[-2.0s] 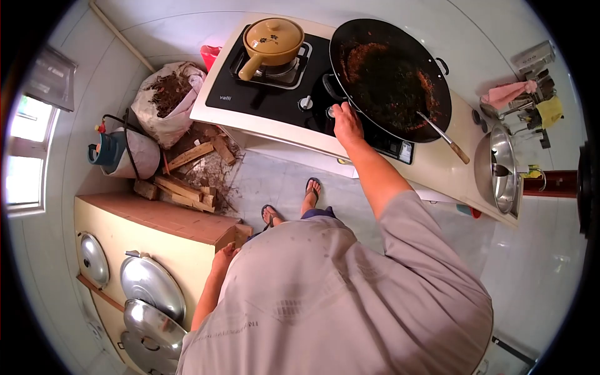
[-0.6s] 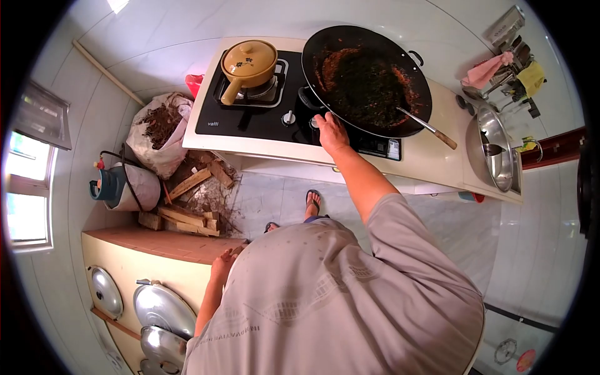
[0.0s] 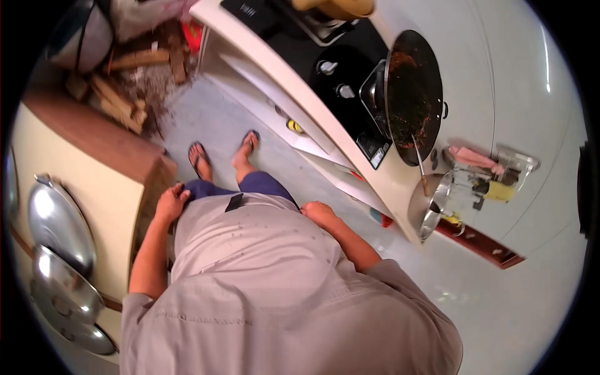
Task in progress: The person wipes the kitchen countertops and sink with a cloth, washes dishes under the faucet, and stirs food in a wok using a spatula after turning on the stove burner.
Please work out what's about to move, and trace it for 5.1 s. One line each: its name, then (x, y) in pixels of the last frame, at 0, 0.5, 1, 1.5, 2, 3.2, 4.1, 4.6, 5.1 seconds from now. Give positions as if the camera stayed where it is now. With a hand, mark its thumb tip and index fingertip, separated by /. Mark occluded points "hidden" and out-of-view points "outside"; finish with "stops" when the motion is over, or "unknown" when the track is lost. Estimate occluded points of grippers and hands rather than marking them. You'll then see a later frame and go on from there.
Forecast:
left hand: (188, 193)/(182, 185) (195, 213)/(190, 209) (198, 215)/(193, 212) (193, 212)/(190, 209) (196, 209)/(193, 206) (185, 211)/(181, 208) (178, 209)/(172, 205) (172, 183)/(167, 179) (214, 153)/(206, 140)
right hand: (303, 212)/(304, 208) (287, 193)/(286, 187) (342, 93)/(353, 85) (349, 87)/(348, 95) (345, 91)/(349, 89) (346, 92)/(348, 87) (334, 99)/(345, 87) (257, 181)/(254, 165) (435, 202)/(443, 202)

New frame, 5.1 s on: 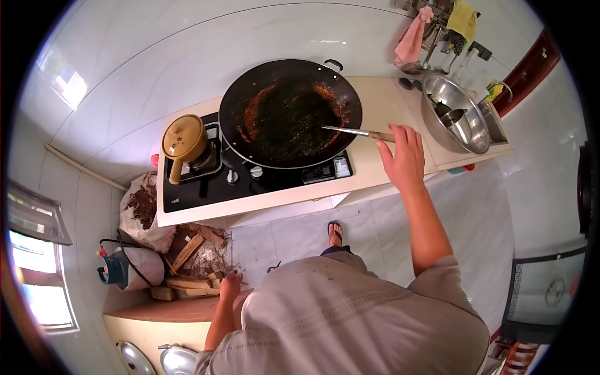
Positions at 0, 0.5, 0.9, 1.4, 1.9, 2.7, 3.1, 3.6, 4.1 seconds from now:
metal spatula with wooden handle: (351, 130) (336, 98) (343, 76) (320, 114) (360, 115) (350, 95) (351, 80) (322, 91) (355, 99)
left hand: (242, 276)/(236, 272) (291, 260)/(282, 256) (266, 273)/(259, 270) (256, 271)/(250, 263) (262, 267)/(256, 264) (262, 274)/(256, 270) (257, 265)/(254, 264) (266, 268)/(260, 265) (259, 269)/(253, 266)
right hand: (379, 149)/(386, 137) (363, 94)/(367, 89) (386, 70)/(391, 68) (362, 137)/(363, 147) (398, 112)/(400, 110) (378, 86)/(377, 85) (384, 69)/(377, 63) (349, 99)/(349, 95) (381, 92)/(390, 92)

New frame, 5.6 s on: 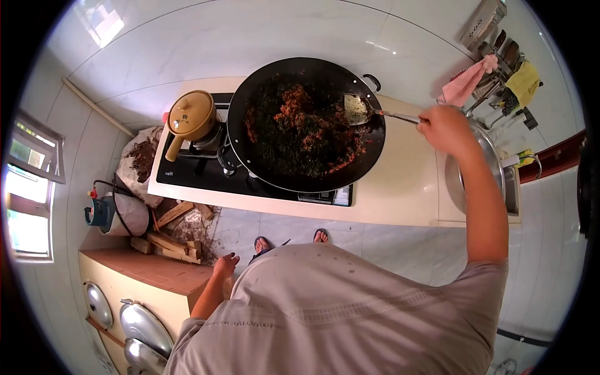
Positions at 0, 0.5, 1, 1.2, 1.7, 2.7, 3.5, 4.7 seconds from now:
metal spatula with wooden handle: (386, 114) (331, 85) (357, 149) (361, 173) (358, 141) (377, 142) (398, 138) (392, 121)
right hand: (424, 126)/(427, 127) (366, 87)/(368, 86) (412, 187)/(404, 168) (412, 210)/(404, 192) (395, 178)/(391, 159) (426, 153)/(416, 145) (453, 136)/(441, 126) (435, 131)/(425, 125)

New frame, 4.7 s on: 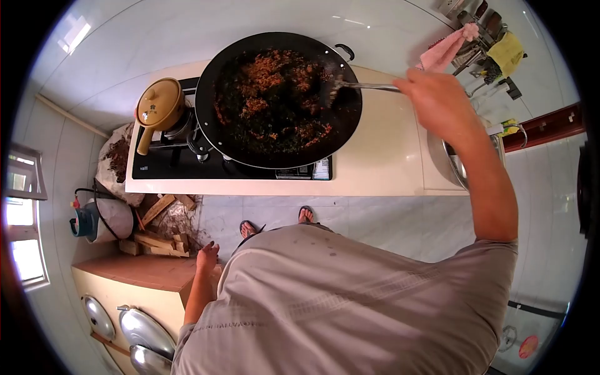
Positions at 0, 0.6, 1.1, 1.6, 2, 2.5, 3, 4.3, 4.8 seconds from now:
metal spatula with wooden handle: (367, 86) (381, 88) (359, 88) (322, 110) (369, 108) (370, 125) (332, 126) (249, 118) (347, 118)
left hand: (219, 247)/(215, 241) (220, 251)/(216, 247) (224, 249)/(220, 242) (230, 248)/(225, 242) (223, 248)/(219, 244) (220, 250)/(217, 247) (221, 247)/(218, 244) (219, 245)/(215, 242) (218, 255)/(215, 254)
right hand: (415, 94)/(404, 88) (431, 90)/(417, 79) (412, 94)/(397, 81) (368, 119)/(361, 106) (425, 114)/(411, 98) (427, 127)/(412, 114) (397, 152)/(389, 135) (288, 153)/(289, 139) (396, 143)/(392, 146)

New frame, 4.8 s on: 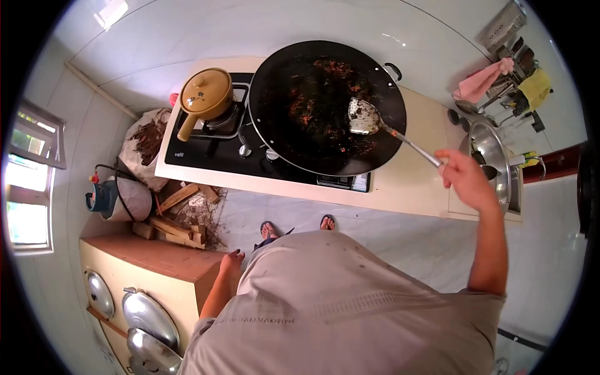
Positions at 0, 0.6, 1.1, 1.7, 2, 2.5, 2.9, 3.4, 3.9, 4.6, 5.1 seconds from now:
metal spatula with wooden handle: (401, 138) (365, 99) (360, 111) (398, 120) (366, 100) (389, 94) (376, 95) (358, 52) (325, 75) (374, 143) (359, 128)
left hand: (244, 252)/(239, 250) (247, 243)/(243, 240) (256, 246)/(251, 243) (252, 247)/(247, 241) (258, 243)/(252, 238) (253, 240)/(249, 237) (252, 248)/(247, 245) (259, 254)/(254, 253) (263, 266)/(257, 263) (244, 244)/(249, 239) (243, 239)/(239, 236)
right hand: (441, 166)/(436, 168) (413, 132)/(408, 120) (387, 127)/(391, 132) (426, 124)/(432, 127) (394, 126)/(394, 120) (419, 105)/(425, 110) (425, 115)/(419, 101) (397, 52)/(394, 47) (377, 74)/(358, 64) (415, 178)/(413, 164) (404, 175)/(403, 159)

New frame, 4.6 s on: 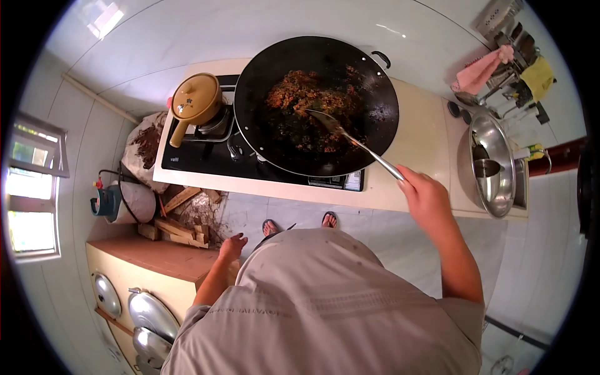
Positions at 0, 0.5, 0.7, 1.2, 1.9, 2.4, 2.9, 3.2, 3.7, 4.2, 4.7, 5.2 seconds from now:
metal spatula with wooden handle: (358, 143) (339, 129) (341, 126) (349, 108) (350, 134) (352, 139) (361, 145) (359, 143) (361, 131) (384, 102) (377, 105) (380, 114)
thin vegetable stem: hidden hidden hidden hidden hidden hidden (307, 114) (270, 124) hidden hidden hidden hidden
left hand: (241, 244)/(246, 239) (240, 239)/(237, 237) (248, 248)/(244, 244) (243, 238)/(240, 234) (238, 223)/(236, 219) (287, 128)/(300, 110) (289, 126)/(306, 113) (249, 127)/(261, 108) (164, 237)/(158, 230) (208, 165)/(203, 148) (317, 84)/(325, 69) (308, 86)/(316, 65)
right hand: (403, 180)/(401, 164) (389, 178)/(388, 160) (381, 158)/(379, 146) (380, 158)/(382, 141) (392, 185)/(392, 170) (387, 190)/(389, 176) (392, 194)/(394, 182) (395, 200)/(397, 185) (401, 186)/(403, 169) (409, 149)/(412, 138) (399, 142)/(399, 135) (411, 148)/(403, 149)

